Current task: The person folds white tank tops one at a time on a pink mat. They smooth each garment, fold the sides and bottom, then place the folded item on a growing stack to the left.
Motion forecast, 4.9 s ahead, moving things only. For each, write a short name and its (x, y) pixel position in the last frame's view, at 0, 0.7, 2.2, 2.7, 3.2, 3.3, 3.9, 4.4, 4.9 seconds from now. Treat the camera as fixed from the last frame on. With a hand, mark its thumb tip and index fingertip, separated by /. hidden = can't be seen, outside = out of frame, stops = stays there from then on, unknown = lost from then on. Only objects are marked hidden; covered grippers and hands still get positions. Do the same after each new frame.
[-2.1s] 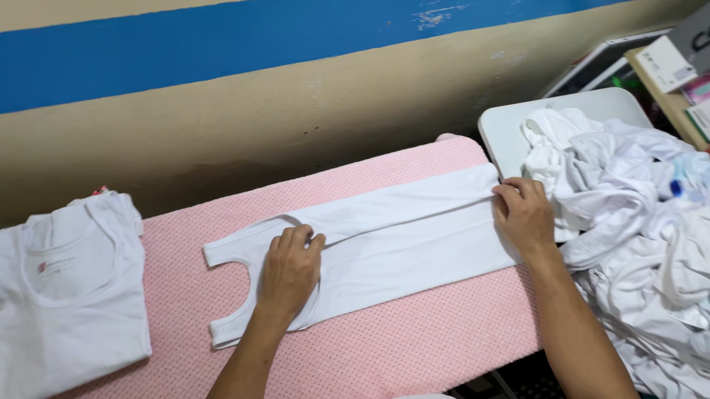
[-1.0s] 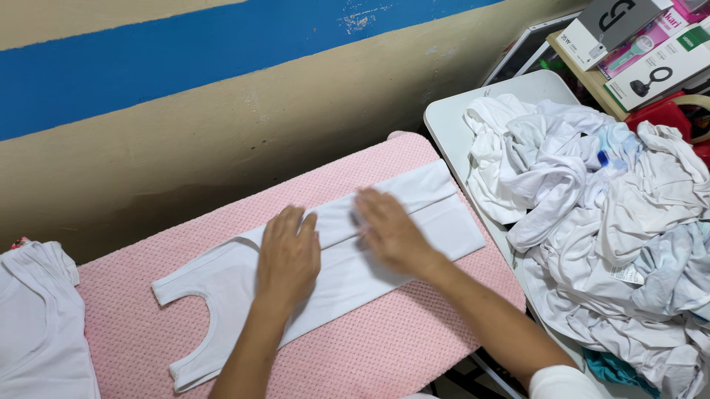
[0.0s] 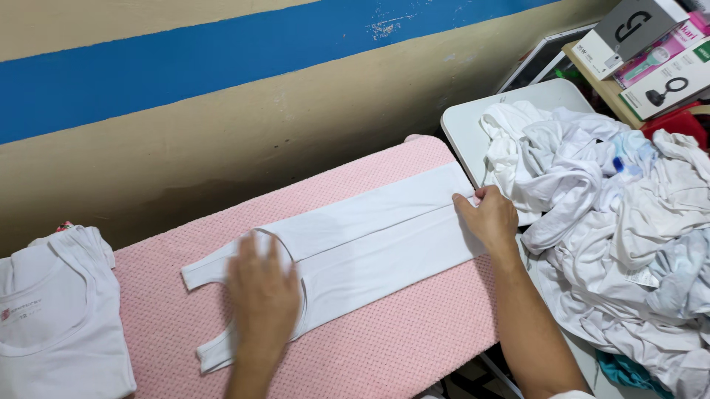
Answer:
white tank top: (344, 257) (338, 253) (269, 287) (266, 282) (281, 280) (273, 282) (273, 289) (275, 287) (228, 254)
left hand: (294, 270)/(271, 243) (342, 270)/(333, 255) (198, 305)/(172, 275) (279, 292)/(252, 261) (229, 278)/(192, 254) (263, 275)/(235, 246) (301, 228)/(291, 203) (296, 235)/(299, 225) (140, 288)/(117, 280)
right hand: (454, 199)/(478, 197) (439, 190)/(452, 184) (310, 295)/(315, 278) (290, 296)/(279, 259) (313, 233)/(326, 195) (293, 266)/(299, 222) (341, 309)/(365, 268) (340, 297)/(343, 283) (331, 251)/(332, 245)

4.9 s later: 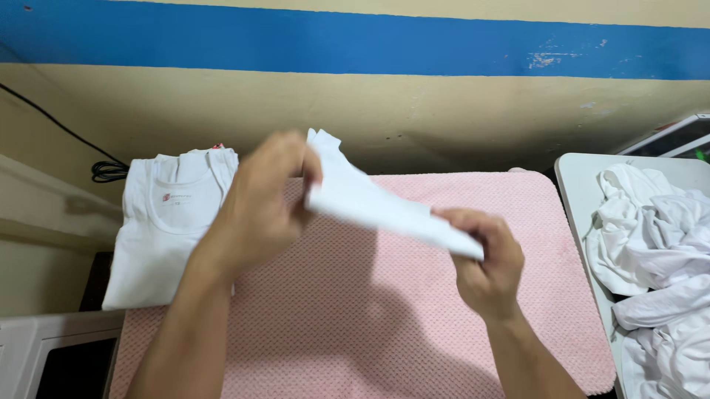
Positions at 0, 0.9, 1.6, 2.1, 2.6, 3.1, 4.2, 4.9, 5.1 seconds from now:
white tank top: (377, 205) (358, 290) (291, 256) (220, 225) (218, 226) (216, 229) hidden hidden hidden
left hand: (309, 205)/(305, 191) (315, 235)/(300, 227) (154, 296)/(154, 271) (130, 168)/(123, 161) (122, 191)/(112, 193) (126, 223)/(101, 218) (619, 297)/(633, 286) outside outside
right hand: (454, 236)/(459, 231) (379, 239)/(396, 235) (329, 253)/(343, 241) (226, 179)/(234, 174) (227, 203)/(246, 187) (224, 246)/(253, 205) (692, 292)/(705, 289) outside outside

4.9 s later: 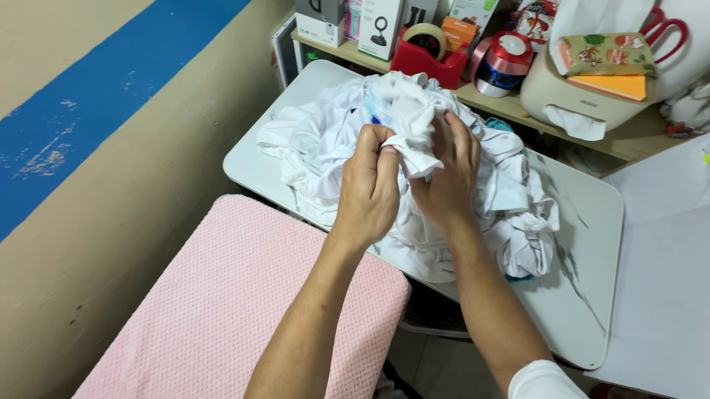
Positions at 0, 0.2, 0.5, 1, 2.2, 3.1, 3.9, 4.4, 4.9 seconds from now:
white tank top with faint pink stains: (413, 124) (370, 142) (95, 281) outside outside outside outside outside outside
left hand: (387, 147)/(395, 143) (335, 134)/(346, 120) outside outside outside outside outside outside outside
right hand: (413, 161)/(429, 126) (398, 144)/(393, 122) (266, 209)/(256, 201) outside outside outside outside (113, 375)/(99, 390) (81, 385)/(60, 393)

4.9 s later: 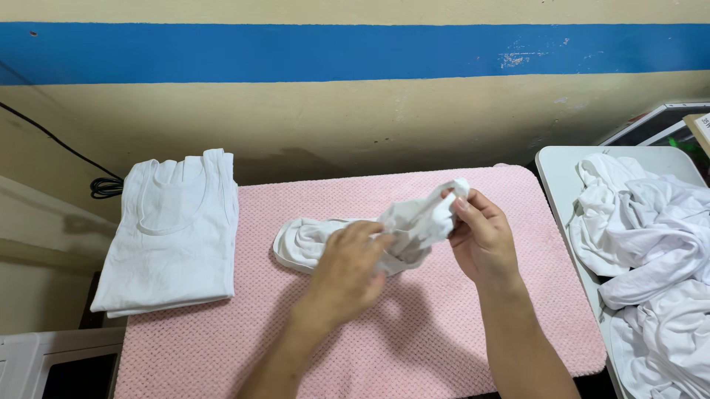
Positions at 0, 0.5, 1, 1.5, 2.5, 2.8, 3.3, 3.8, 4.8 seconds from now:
white tank top with faint pink stains: (372, 236) (341, 249) (349, 258) (357, 257) (376, 238) (372, 236) (377, 248) (331, 258) (358, 203)
left hand: (376, 271)/(381, 241) (382, 241)/(379, 240) (290, 210)/(296, 215) (333, 223)/(341, 231) (311, 184)/(317, 195) (316, 183)/(329, 183) (386, 227)/(369, 209) (266, 227)/(248, 209) (305, 139)/(306, 145)
right hand: (463, 201)/(448, 193) (406, 256)/(402, 248) (399, 287)/(404, 289) (370, 274)/(376, 270) (474, 191)/(461, 191) (472, 191)/(464, 193) (420, 214)/(407, 203) (388, 254)/(398, 255) (471, 180)/(459, 190)

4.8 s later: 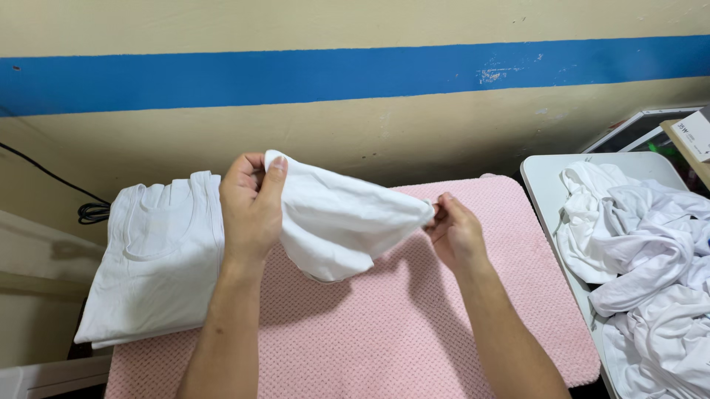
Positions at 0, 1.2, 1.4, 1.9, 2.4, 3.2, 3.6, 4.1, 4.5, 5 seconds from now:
white tank top with faint pink stains: (338, 219) (370, 145) (378, 151) (362, 257) (377, 300) (376, 302) (380, 296) (376, 281) (366, 280) (362, 281)
left hand: (280, 161)/(282, 166) (274, 95)/(274, 99) (271, 165)/(245, 146) (301, 335)/(296, 327) (301, 323)/(299, 316) (310, 252)/(294, 249) (313, 224)/(309, 218) (287, 217)/(285, 211) (254, 249)/(257, 246) (241, 251)/(235, 237)
right hand: (449, 189)/(438, 200) (480, 101)/(469, 100) (505, 165)/(493, 162) (448, 315)/(455, 320) (457, 299)/(462, 299) (425, 208)/(428, 199) (458, 198)/(454, 193) (440, 200)/(445, 190) (383, 259)/(385, 240) (381, 264)/(382, 245)

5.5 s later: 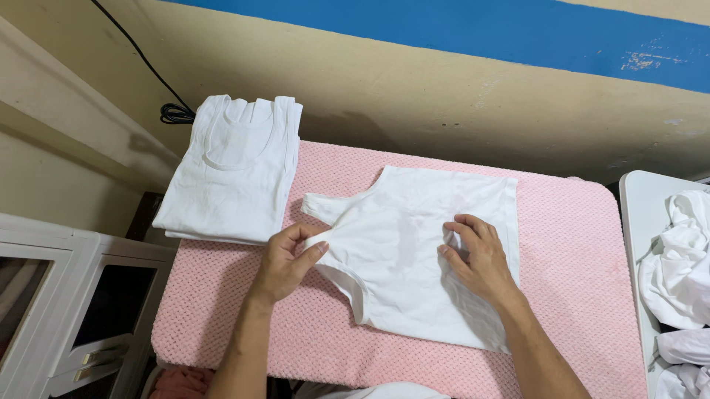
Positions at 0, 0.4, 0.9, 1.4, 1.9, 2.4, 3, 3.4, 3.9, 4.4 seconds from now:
white tank top with faint pink stains: (419, 253) (418, 251) (420, 251) (422, 254) (413, 256) (403, 262) (411, 262) (410, 258) (397, 250) (399, 248)
left hand: (326, 245)/(328, 239) (303, 252)/(290, 247) (297, 256)/(291, 248) (292, 263)/(290, 255) (277, 267)/(276, 262) (309, 203)/(307, 187) (394, 169)/(378, 168) (375, 162)/(374, 159) (481, 176)/(489, 166) (499, 182)/(500, 178)
right hand: (442, 248)/(447, 227) (441, 252)/(446, 231) (357, 312)/(366, 307) (370, 339)/(367, 326) (356, 343)/(347, 324) (498, 181)/(506, 187) (495, 182)/(504, 189) (506, 178)/(510, 185) (495, 339)/(509, 345) (494, 348)/(509, 346)

